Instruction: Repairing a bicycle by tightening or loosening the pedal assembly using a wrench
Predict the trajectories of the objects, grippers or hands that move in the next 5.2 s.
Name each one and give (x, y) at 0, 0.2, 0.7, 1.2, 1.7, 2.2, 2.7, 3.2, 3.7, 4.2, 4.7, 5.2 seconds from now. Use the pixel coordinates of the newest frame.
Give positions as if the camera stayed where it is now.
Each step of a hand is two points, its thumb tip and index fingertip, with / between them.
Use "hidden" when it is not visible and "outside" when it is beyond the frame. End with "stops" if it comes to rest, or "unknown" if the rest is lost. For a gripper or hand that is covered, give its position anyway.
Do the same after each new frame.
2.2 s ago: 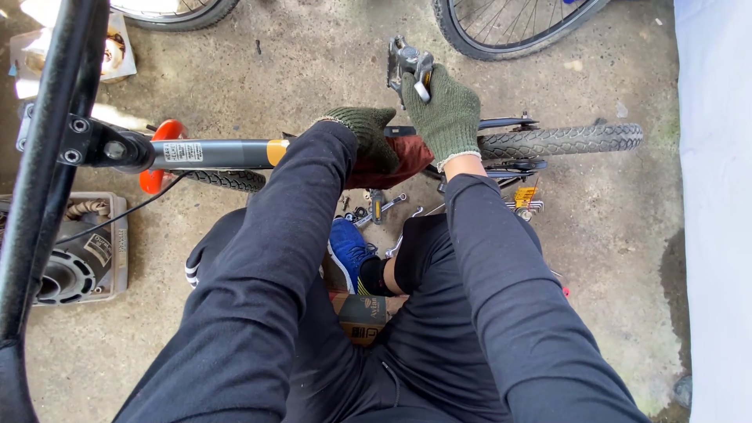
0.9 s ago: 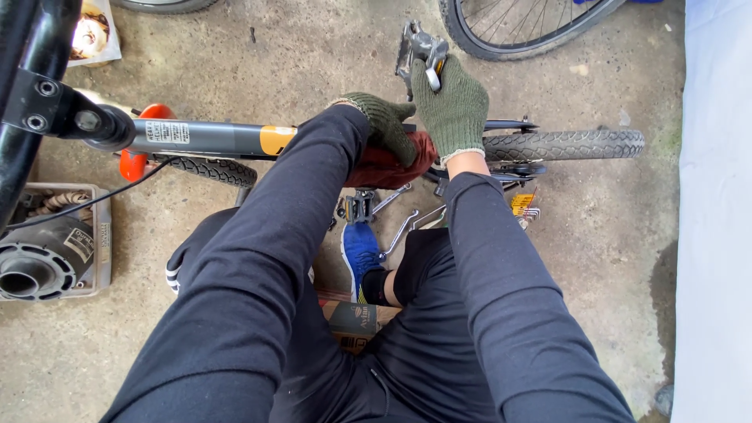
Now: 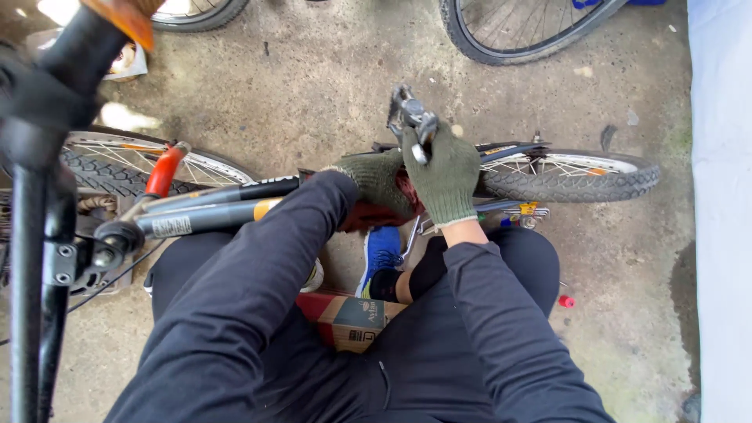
silver combination wrench: (422, 145) (425, 147) (428, 145) (440, 145) (442, 150) (440, 148) (438, 142) (438, 140) (436, 140) (438, 142) (432, 144) (439, 157)
metal bicycle pedal: (407, 112) (413, 111) (420, 108) (434, 108) (437, 107) (434, 104) (435, 104) (435, 100) (433, 102) (435, 102) (425, 105) (432, 116)
left hand: (415, 211)/(419, 184) (416, 226)/(418, 153) (401, 204)/(374, 178) (404, 211)/(379, 187) (413, 206)/(393, 183) (412, 219)/(389, 193) (406, 210)/(383, 189) (407, 209)/(385, 185) (406, 206)/(382, 187) (406, 212)/(383, 188) (412, 206)/(387, 183) (399, 222)/(383, 198)
right hand: (406, 128)/(427, 144) (411, 131)/(431, 148) (417, 127)/(435, 144) (443, 123)/(453, 147) (426, 125)/(444, 143) (424, 126)/(444, 143) (428, 122)/(444, 138) (427, 118)/(443, 138) (426, 119)/(442, 137) (426, 121)/(442, 143) (435, 125)/(451, 143) (430, 133)/(444, 137)

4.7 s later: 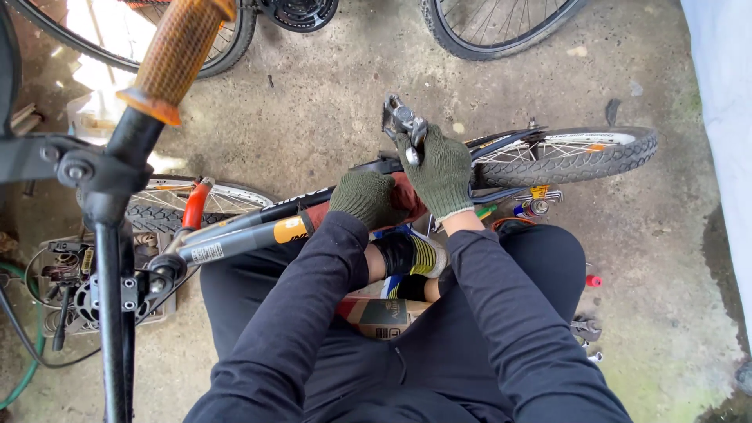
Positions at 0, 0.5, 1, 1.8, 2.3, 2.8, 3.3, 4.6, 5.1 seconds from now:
silver combination wrench: (414, 152) (426, 161) (431, 154) (422, 132) (428, 125) (431, 151) (434, 151) (434, 140) (433, 144)
metal bicycle pedal: (401, 119) (414, 126) (418, 117) (405, 118) (412, 111) (415, 131) (421, 128) stops
left hand: (411, 209)/(386, 191) (399, 226)/(383, 205) (398, 212)/(381, 200) (389, 204)/(380, 201) (392, 205)/(380, 195) (391, 205)/(379, 194) (392, 206)/(380, 194) (401, 201)/(380, 183) (399, 206)/(391, 169)
right hand: (413, 134)/(432, 148) (414, 140)/(428, 142) (418, 127)/(436, 133) (419, 135)/(433, 118) (426, 127)/(437, 118) (431, 150)/(441, 131) (433, 142)/(445, 134) (432, 135)/(443, 132) (431, 141)/(444, 136)

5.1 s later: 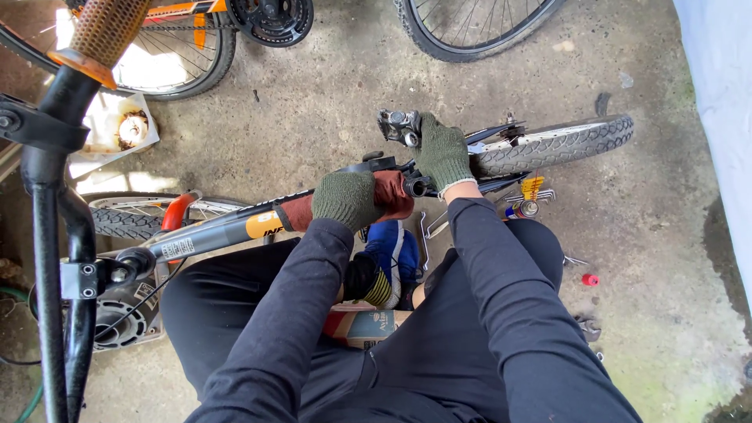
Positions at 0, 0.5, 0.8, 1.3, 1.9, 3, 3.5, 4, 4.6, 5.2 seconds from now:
silver combination wrench: (412, 140) (414, 139) (414, 140) (414, 142) (414, 141) (434, 113) (405, 103) (409, 106) (401, 107) (403, 114)
metal bicycle pedal: (398, 125) (401, 124) (401, 122) (402, 125) (401, 124) (413, 107) (391, 110) (394, 115) (386, 118) (388, 122)
left hand: (380, 205)/(370, 168) (384, 204)/(368, 177) (385, 206)/(365, 185) (383, 204)/(365, 185) (383, 204)/(366, 179) (373, 217)/(359, 199) (371, 210)/(358, 194) (374, 214)/(358, 198) (373, 213)/(357, 204) (348, 120)/(333, 108)
right hand: (410, 136)/(423, 131) (408, 136)/(423, 129) (410, 137)/(426, 130) (410, 135)/(426, 128) (407, 135)/(424, 131) (426, 111)/(434, 124) (396, 104)/(412, 114) (402, 110)/(420, 118) (394, 116)/(413, 121) (400, 128)/(419, 112)

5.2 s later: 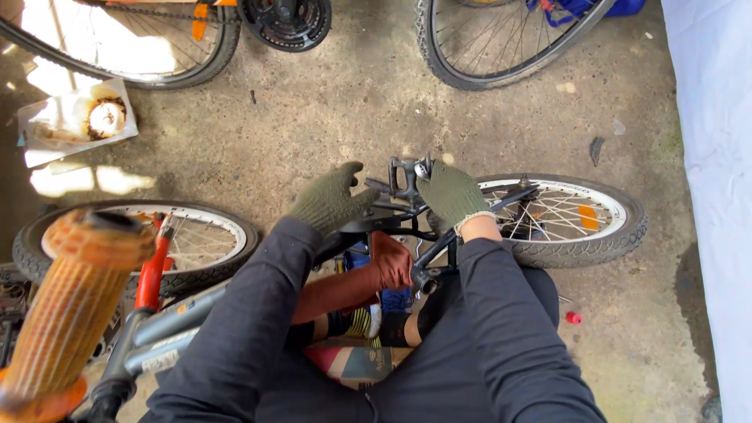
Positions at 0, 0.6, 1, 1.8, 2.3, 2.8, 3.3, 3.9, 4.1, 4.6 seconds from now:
silver combination wrench: (423, 170) (426, 167) (420, 164) (415, 165) (414, 168) (418, 170) (422, 168) (496, 206) (483, 215) (465, 203)
left hand: (377, 193)/(357, 168) (395, 182)/(383, 150) (395, 179)/(385, 153) (404, 188)/(388, 172) (400, 187)/(389, 157) (394, 191)/(390, 161) (394, 197)/(394, 151) (398, 195)/(402, 151) stops
right hand: (419, 185)/(439, 170) (421, 180)/(437, 183) (410, 172)/(423, 171) (410, 174)/(421, 167) (413, 179)/(427, 179) (411, 178)/(430, 182) (413, 173)/(431, 179) (536, 189)/(521, 187) (529, 203)/(521, 208) (507, 192)/(496, 196)

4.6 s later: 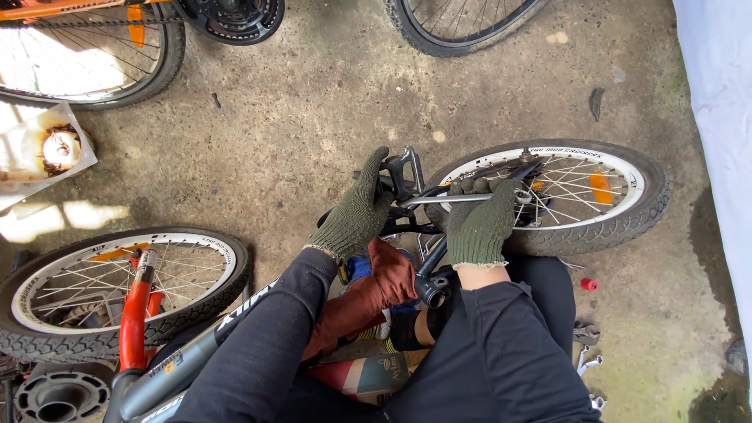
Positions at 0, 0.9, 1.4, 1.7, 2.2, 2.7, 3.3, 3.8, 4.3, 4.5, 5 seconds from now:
silver combination wrench: (463, 199) (457, 194) (458, 208) (458, 213) (456, 203) (448, 190) (441, 203) (460, 194) (438, 231) (424, 237) (430, 242)
right hand: (508, 182)/(497, 187) (475, 192)/(487, 174) (487, 214)/(488, 202) (494, 231)/(490, 208) (492, 219)/(482, 195) (471, 184)/(480, 178) (451, 176)/(450, 173) (486, 190)/(489, 192) (462, 232)/(469, 231) (433, 258)/(436, 247) (437, 271)/(434, 251)

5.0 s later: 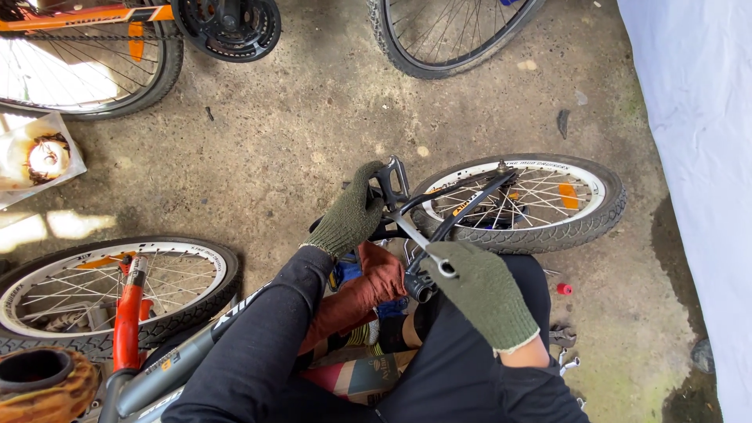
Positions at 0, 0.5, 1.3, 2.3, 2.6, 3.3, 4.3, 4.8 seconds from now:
silver combination wrench: (421, 241) (446, 220) (455, 194) (466, 218) (452, 212) (443, 191) (394, 233) (455, 231)
left hand: (383, 200)/(381, 165) (378, 201)/(380, 163) (382, 199)/(386, 162) (379, 195)/(386, 161) (387, 192)/(388, 163) (381, 190)/(386, 157) (390, 199)/(396, 157) (385, 203)/(378, 154)
right hand: (428, 268)/(425, 249) (472, 225)/(475, 218) (507, 178)/(503, 173) (527, 219)/(513, 215) (507, 206)/(498, 204) (492, 173)/(488, 171) (370, 261)/(374, 250) (459, 236)/(465, 240)

